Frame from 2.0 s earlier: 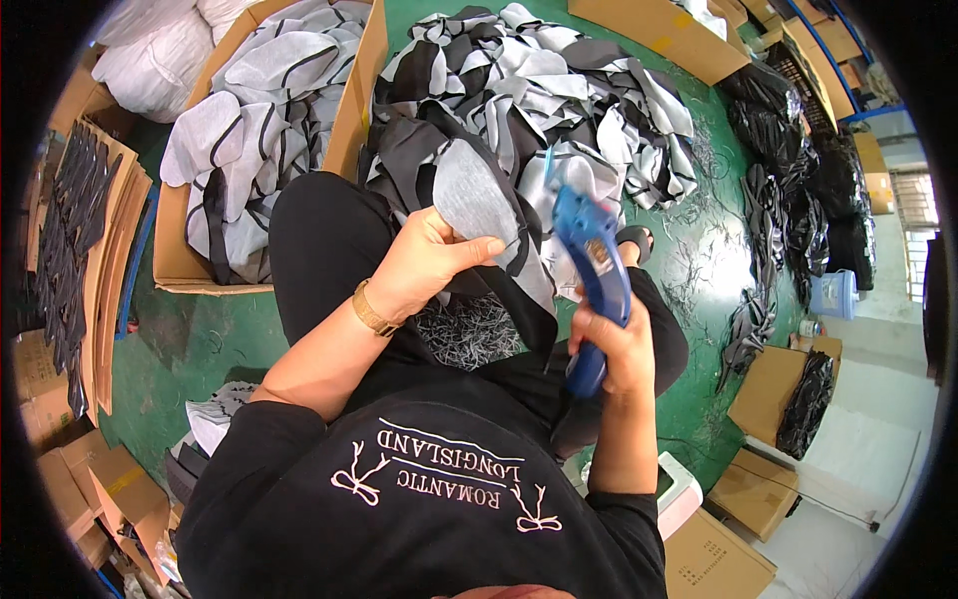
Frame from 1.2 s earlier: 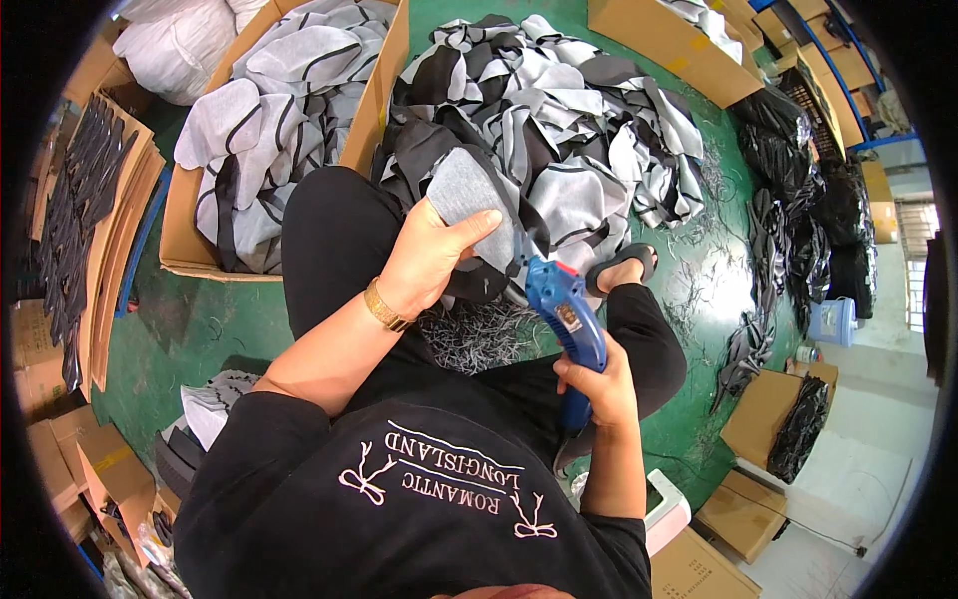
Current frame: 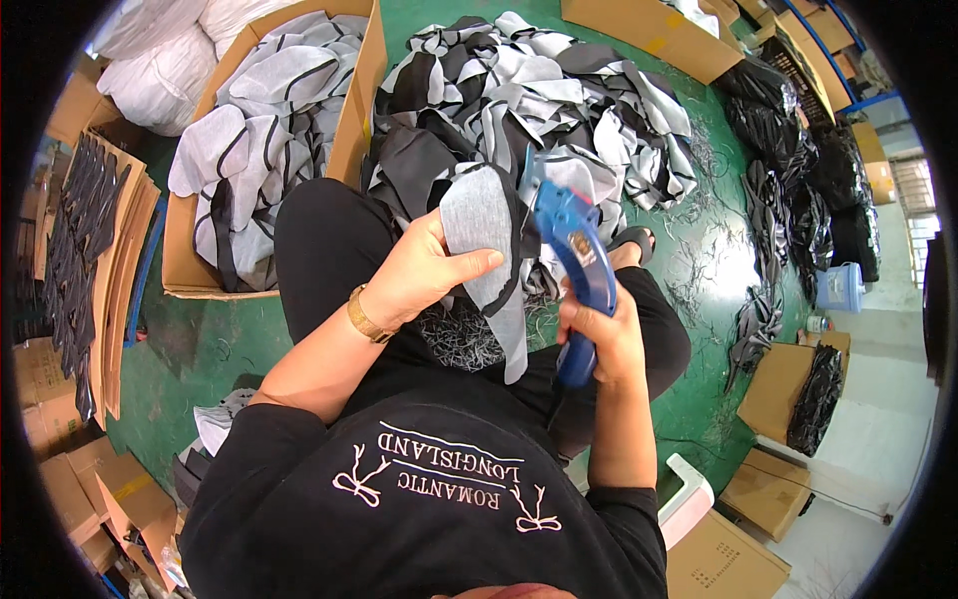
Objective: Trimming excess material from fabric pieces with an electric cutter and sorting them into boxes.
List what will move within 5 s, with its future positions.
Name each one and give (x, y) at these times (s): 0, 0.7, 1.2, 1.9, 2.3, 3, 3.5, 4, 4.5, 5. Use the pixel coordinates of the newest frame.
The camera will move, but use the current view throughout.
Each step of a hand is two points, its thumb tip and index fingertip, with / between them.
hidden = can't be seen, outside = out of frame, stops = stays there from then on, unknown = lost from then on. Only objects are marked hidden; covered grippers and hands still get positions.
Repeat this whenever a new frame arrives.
blue electric cutter: (581, 262) (584, 255) (566, 307) (584, 274) (568, 299) (570, 271) (579, 294) (587, 307) (600, 264) (568, 327)
grey fabric piece with black trim: (485, 240) (477, 242) (478, 252) (481, 240) (471, 240) (481, 251) (483, 236) (478, 249) (480, 252) (473, 261)
left hand: (498, 258)/(502, 229) (488, 205)/(498, 184) (494, 202)/(513, 181) (492, 201)/(508, 182) (490, 198)/(496, 170) (504, 236)/(516, 190) (494, 211)/(498, 217) (492, 258)/(477, 259) (490, 264)/(487, 262) (489, 237)/(500, 222)
right hand: (565, 310)/(565, 283) (571, 305)/(563, 285) (560, 357)/(552, 331) (577, 329)/(562, 304) (566, 351)/(552, 324) (563, 322)/(552, 299) (565, 337)/(573, 311) (581, 352)/(582, 321) (581, 318)/(580, 290) (565, 372)/(558, 351)

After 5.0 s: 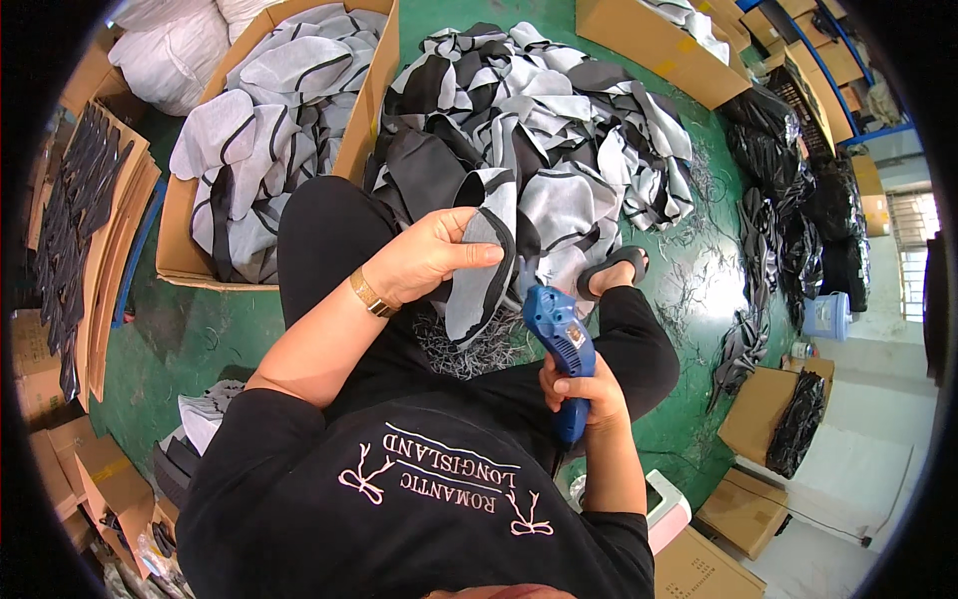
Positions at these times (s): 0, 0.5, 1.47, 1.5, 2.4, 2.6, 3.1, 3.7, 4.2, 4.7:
blue electric cutter: (566, 344) (559, 324) (545, 251) (542, 250) (555, 324) (548, 322) (585, 238) (573, 251) (572, 313) (584, 314)
grey fabric piece with black trim: (481, 274) (490, 292) (491, 293) (490, 293) (464, 279) (467, 279) (505, 254) (494, 235) (495, 209) (496, 213)
left hand: (499, 252)/(509, 238) (504, 274)/(522, 258) (505, 252)/(512, 234) (508, 257)/(513, 234) (492, 243)/(508, 197) (495, 251)/(512, 201) (515, 259)/(524, 222) (493, 206)/(507, 201) (511, 219)/(518, 203) (511, 231)/(521, 216)
right hand: (560, 388)/(554, 366) (554, 369)/(540, 348) (522, 296)/(538, 273) (518, 295)/(534, 272) (549, 374)/(541, 349) (545, 373)/(534, 351) (559, 283)/(566, 261) (551, 298)/(566, 272) (555, 358)/(562, 330) (566, 361)/(569, 333)

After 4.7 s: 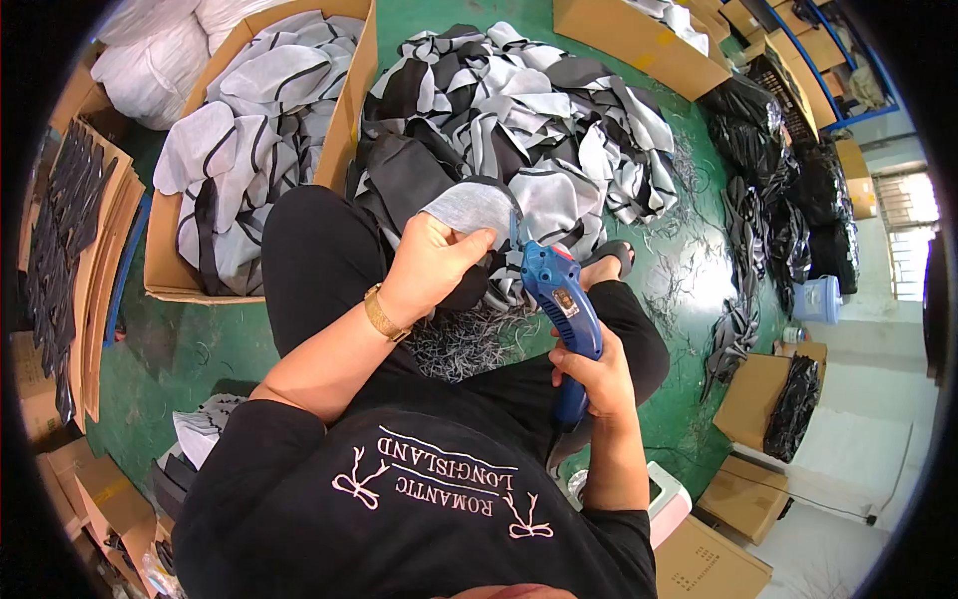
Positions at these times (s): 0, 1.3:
blue electric cutter: (570, 310) (532, 227)
grey fabric piece with black trim: (476, 214) (479, 248)
left hand: (492, 231)/(502, 215) (494, 293)/(507, 254)
right hand: (555, 358)/(556, 330) (512, 277)/(530, 256)

